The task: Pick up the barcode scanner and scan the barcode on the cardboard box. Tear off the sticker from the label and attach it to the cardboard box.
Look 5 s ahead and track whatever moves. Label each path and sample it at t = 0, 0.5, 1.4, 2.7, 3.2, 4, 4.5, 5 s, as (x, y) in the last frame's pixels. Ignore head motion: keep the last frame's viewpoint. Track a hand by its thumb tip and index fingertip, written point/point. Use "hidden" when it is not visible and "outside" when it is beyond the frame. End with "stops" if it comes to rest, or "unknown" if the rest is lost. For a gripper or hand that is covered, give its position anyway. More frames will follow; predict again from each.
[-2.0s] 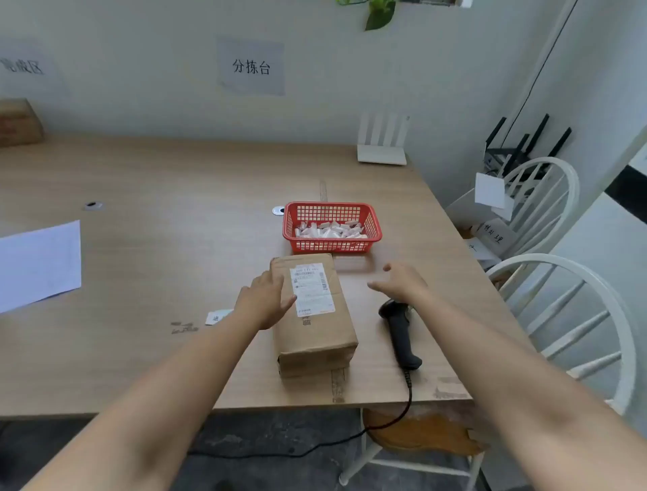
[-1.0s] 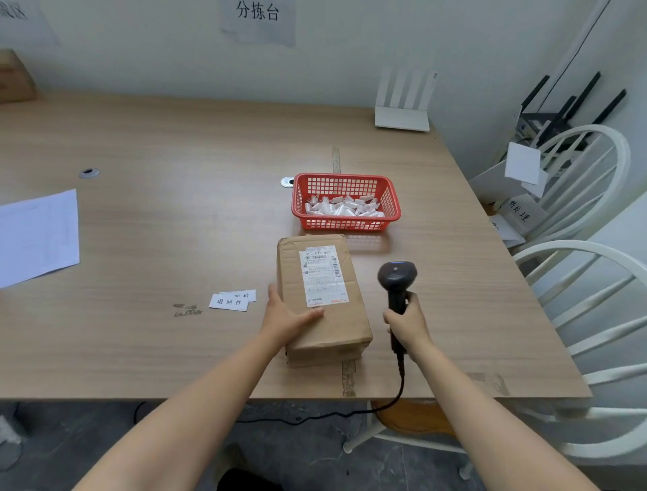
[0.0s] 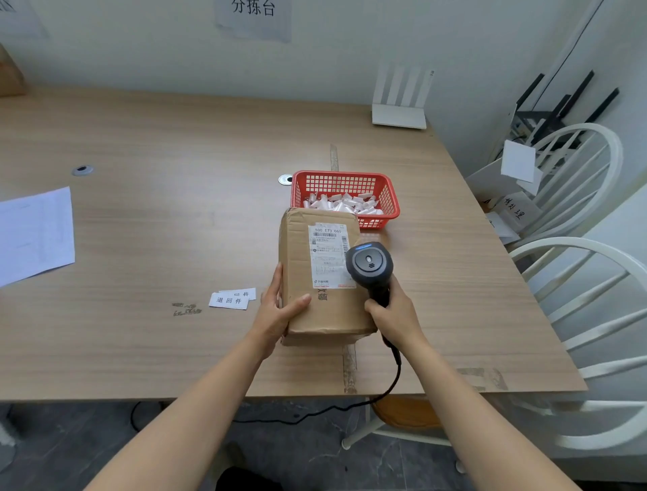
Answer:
cardboard box: (326, 274) (329, 270) (338, 287) (349, 292) (337, 290) stops
black barcode scanner: (376, 283) (378, 281) (391, 284) (416, 310) (413, 318) (416, 307) stops
left hand: (315, 295)/(284, 259) (320, 293)/(294, 255) (323, 302)/(305, 271) (344, 331)/(314, 285) (306, 319)/(293, 289) (213, 307)/(220, 292) (216, 304)/(221, 293) (217, 292)/(222, 287)
right hand: (368, 300)/(367, 279) (361, 282)/(359, 281) (372, 284)/(373, 281) (405, 315)/(430, 303) (417, 284)/(422, 276) (238, 309)/(250, 289) (240, 303)/(245, 296) (245, 293)/(247, 293)

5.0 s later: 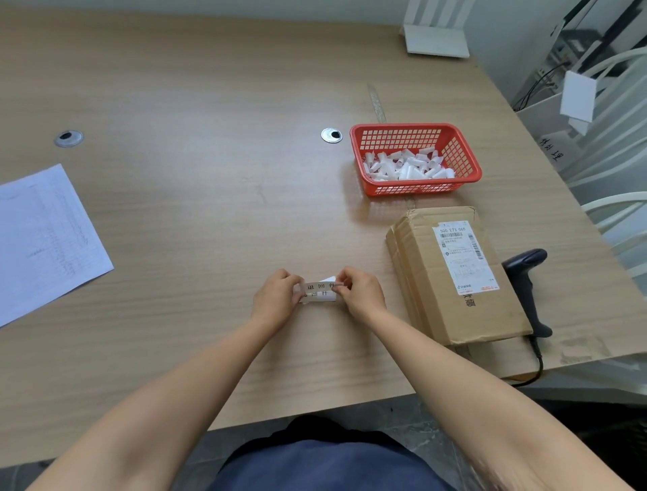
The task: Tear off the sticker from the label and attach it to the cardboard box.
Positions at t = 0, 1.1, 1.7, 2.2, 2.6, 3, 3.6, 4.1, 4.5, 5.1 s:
white sticker with Chinese characters: (320, 288) (448, 190) (479, 197) (476, 199) (479, 204) (487, 208) (481, 206) (479, 207) (480, 207) (484, 194)
left hand: (301, 288)/(301, 280) (417, 195)/(427, 202) (461, 187)/(471, 198) (466, 191)/(475, 198) (472, 200)/(480, 206) (478, 207)/(487, 213) (477, 205)/(491, 213) (471, 209)/(475, 215) (473, 211)/(481, 217) (465, 198)/(482, 202)
right hand: (335, 287)/(336, 286) (468, 185)/(464, 186) (473, 194)/(463, 193) (477, 202)/(466, 201) (485, 200)/(472, 207) (501, 201)/(482, 213) (480, 209)/(474, 210) (484, 212)/(476, 212) (489, 207)/(480, 218) (492, 195)/(493, 200)

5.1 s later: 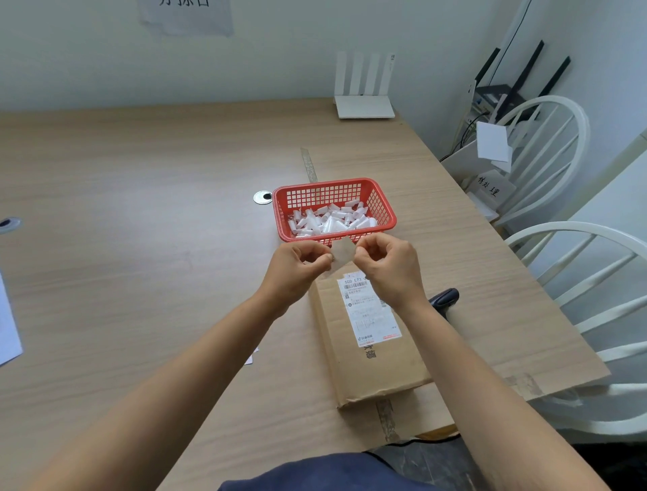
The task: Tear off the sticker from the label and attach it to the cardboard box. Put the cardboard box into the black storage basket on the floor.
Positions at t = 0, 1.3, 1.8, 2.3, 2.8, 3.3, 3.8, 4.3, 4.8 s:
cardboard box: (367, 332) (367, 332) (367, 332) (367, 332) (367, 332) (367, 332) (367, 332) (359, 338) (397, 342)
white sticker with Chinese characters: (345, 250) (386, 189) (362, 209) (357, 235) (352, 250) (354, 258) (354, 260) (349, 267) (410, 263)
sticker backing paper: (333, 263) (298, 200) hidden hidden hidden hidden hidden hidden hidden
left hand: (332, 255)/(340, 259) (293, 200)/(294, 195) (326, 222)/(326, 222) (344, 237)/(350, 237) (335, 249)/(337, 247) (342, 255)/(335, 252) (320, 267)/(309, 257) (350, 352)/(325, 297) (386, 373)/(371, 283)
right hand: (355, 250)/(353, 255) (400, 192)/(398, 189) (370, 211)/(370, 214) (352, 246)/(353, 247) (367, 245)/(369, 246) (358, 255)/(370, 253) (386, 273)/(386, 264) (367, 341)/(380, 295) (395, 366)/(424, 307)

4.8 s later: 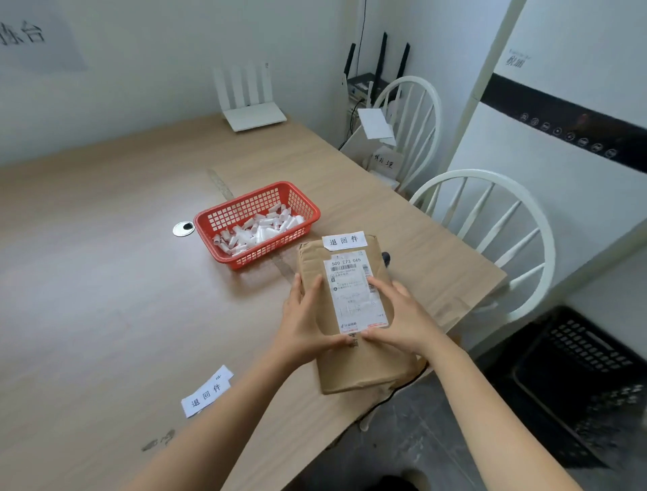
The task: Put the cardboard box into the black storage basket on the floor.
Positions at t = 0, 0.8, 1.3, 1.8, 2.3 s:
cardboard box: (356, 312) outside outside (565, 388) (563, 396)
white sticker with Chinese characters: (345, 241) outside outside (590, 365) (597, 389)
left hand: (356, 338)/(318, 269) outside outside (567, 389)/(567, 361) (559, 386)/(558, 363)
right hand: (361, 329)/(367, 273) outside outside (572, 390)/(586, 382) (568, 392)/(587, 383)

